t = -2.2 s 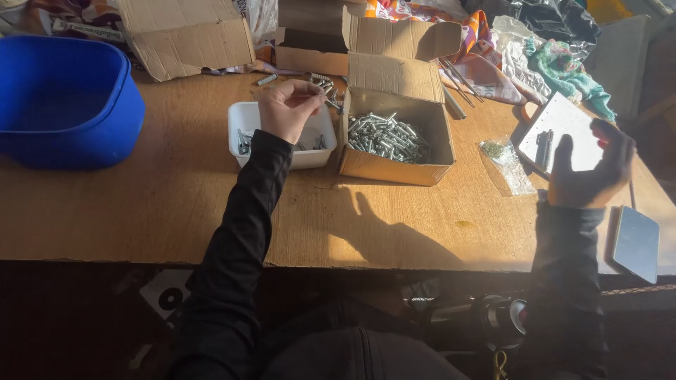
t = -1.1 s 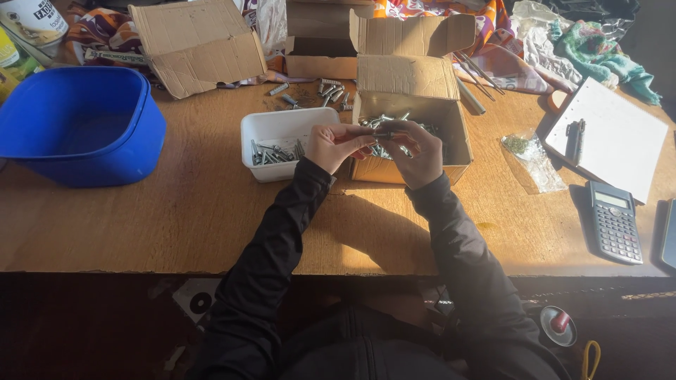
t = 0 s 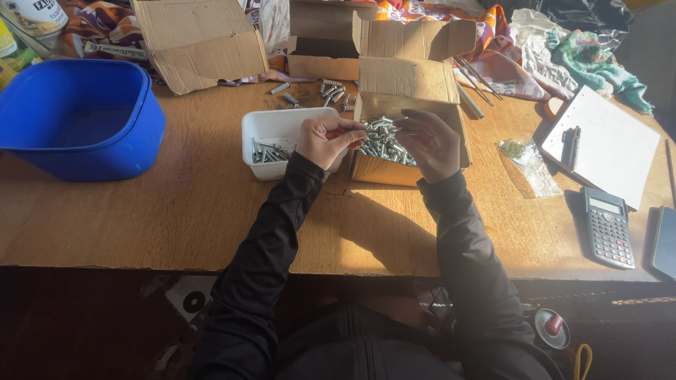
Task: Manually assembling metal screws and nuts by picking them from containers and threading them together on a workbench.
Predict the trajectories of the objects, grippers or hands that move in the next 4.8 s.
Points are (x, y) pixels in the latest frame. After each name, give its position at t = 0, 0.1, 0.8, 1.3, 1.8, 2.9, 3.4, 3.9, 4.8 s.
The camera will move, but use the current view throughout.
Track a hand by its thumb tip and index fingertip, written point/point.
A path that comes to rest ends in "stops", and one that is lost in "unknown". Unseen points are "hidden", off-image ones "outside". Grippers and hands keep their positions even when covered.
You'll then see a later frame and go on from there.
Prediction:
long silver screw: (371, 132) (377, 134) (388, 134) (418, 125) (419, 123) (375, 141) (374, 140) (375, 138) (392, 123)
left hand: (366, 133)/(365, 125) (368, 134)/(367, 127) (352, 137)/(353, 118) (299, 144)/(299, 141) (303, 149)/(297, 142) (367, 142)/(364, 135) (369, 144)/(368, 136) (368, 142)/(368, 134) (372, 141)/(367, 104)
right hand: (395, 136)/(402, 112) (384, 145)/(392, 116) (384, 141)/(388, 129) (414, 128)/(420, 111) (414, 127)/(418, 112) (371, 147)/(371, 128) (375, 144)/(380, 129) (378, 143)/(381, 127) (394, 129)/(398, 119)

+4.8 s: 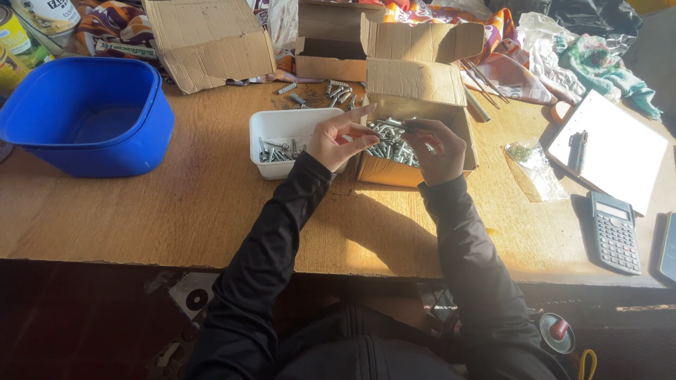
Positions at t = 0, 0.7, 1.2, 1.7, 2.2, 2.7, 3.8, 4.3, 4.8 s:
long silver screw: (399, 125) (405, 116) (401, 107) (428, 122) (429, 118) (432, 118) (428, 130) (426, 141) (419, 143)
left hand: (379, 142)/(374, 106) (402, 173)/(388, 106) (407, 175)/(384, 95) (412, 200)/(409, 121) (402, 182)/(389, 119) (404, 188)/(395, 124) (403, 184)/(394, 122) (307, 130)/(304, 122) (291, 139)/(296, 142)
right hand: (401, 130)/(405, 121) (415, 122)/(425, 120) (410, 129)/(423, 105) (419, 123)/(471, 98) (410, 125)/(456, 102) (416, 123)/(452, 104) (426, 124)/(451, 116) (417, 140)/(420, 138) (408, 137)/(410, 135)

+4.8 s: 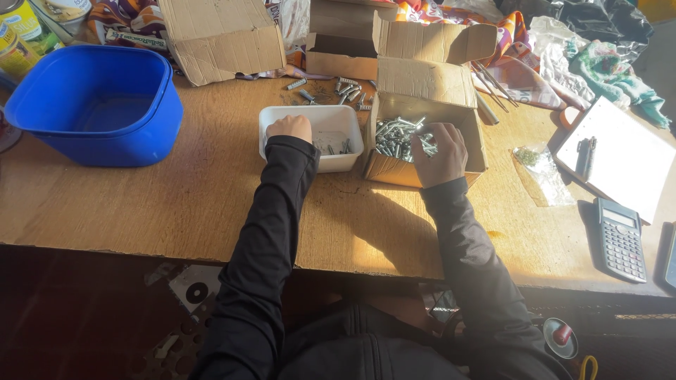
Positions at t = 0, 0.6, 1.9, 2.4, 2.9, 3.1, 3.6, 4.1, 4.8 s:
long silver screw: (428, 144) (406, 149) (355, 170) (402, 137) (401, 142) (402, 140) (402, 143) (406, 142) (401, 140)
left hand: (298, 135)/(302, 138) (370, 133)/(364, 108) (352, 110)/(348, 93) (401, 150)/(398, 138) (405, 156)/(401, 138) (404, 155)/(405, 142) (403, 155)/(400, 142) (406, 153)/(406, 147) (399, 141)/(409, 139)
right hand: (417, 136)/(419, 134) (391, 143)/(393, 136) (355, 176)/(351, 165) (402, 136)/(405, 126) (402, 138)/(407, 121) (398, 142)/(408, 120) (401, 137)/(406, 129) (406, 132)/(403, 130) (405, 137)/(397, 127)

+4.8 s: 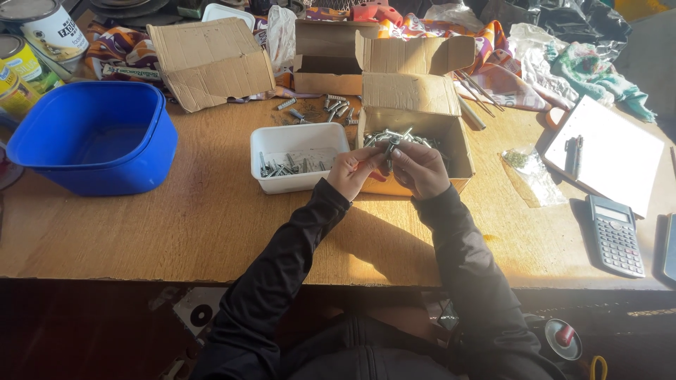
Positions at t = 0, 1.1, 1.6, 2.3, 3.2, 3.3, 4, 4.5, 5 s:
silver screw with nut: hidden hidden (304, 143) (375, 142) (374, 151) (373, 150) (374, 150) (379, 155) (380, 148)
left hand: (387, 155)/(396, 152) (284, 157)/(291, 158) (296, 145)/(296, 144) (376, 152)/(376, 148) (377, 158)/(382, 154) (377, 157)/(382, 153) (375, 156)/(377, 151) (377, 159)/(381, 153) (376, 159)/(378, 147)
right hand: (393, 150)/(384, 141) (417, 123)/(428, 101) (384, 140)/(388, 125) (374, 149)/(377, 136) (369, 158)/(381, 113) (369, 155)/(383, 114) (375, 153)/(390, 115) (378, 151)/(383, 117) (395, 143)/(396, 111)

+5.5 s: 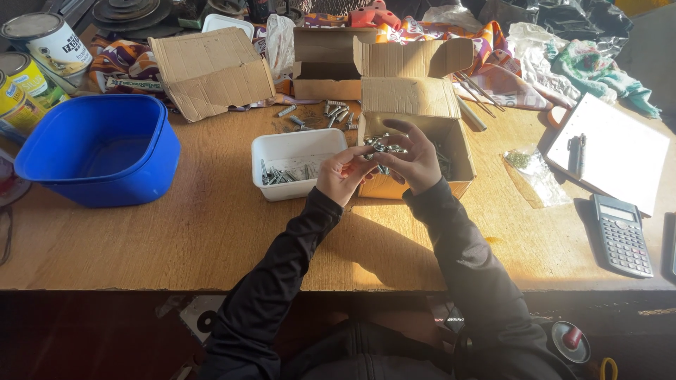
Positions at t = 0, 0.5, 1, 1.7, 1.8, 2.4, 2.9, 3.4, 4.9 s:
silver screw with nut: (375, 151) (373, 151) (373, 148) (374, 146) (374, 145) (390, 137) (404, 138) hidden hidden
left hand: (378, 164)/(377, 148) (376, 164)/(375, 149) (374, 162)/(374, 148) (373, 158)/(372, 145) (372, 158)/(372, 145) (346, 143)/(336, 136) (302, 174)/(303, 169) (312, 176)/(309, 172) (318, 180)/(316, 177)
right hand: (376, 158)/(387, 120) (375, 156)/(385, 121) (372, 154)/(382, 127) (371, 150)/(385, 131) (371, 149)/(381, 136) (387, 141)/(389, 137) (398, 145)/(406, 143) (406, 144)/(406, 140) (402, 140)/(405, 129)

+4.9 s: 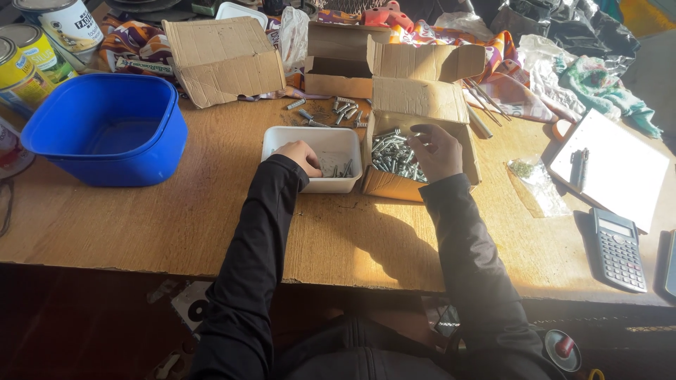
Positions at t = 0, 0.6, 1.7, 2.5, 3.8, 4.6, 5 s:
silver screw with nut: hidden hidden (375, 150) (379, 148) (388, 144) (390, 144) (419, 150)
left hand: (323, 173)/(321, 170) (322, 170)/(316, 165) (382, 156)/(371, 131) (385, 159)/(376, 156) (380, 154)/(391, 150) (381, 158)/(393, 149) (311, 166)/(316, 154)
right hand: (410, 139)/(413, 129) (411, 139)/(414, 128) (385, 143)/(386, 134) (385, 145)/(391, 130) (380, 153)/(384, 147) (379, 152)/(378, 141) (408, 147)/(415, 147)

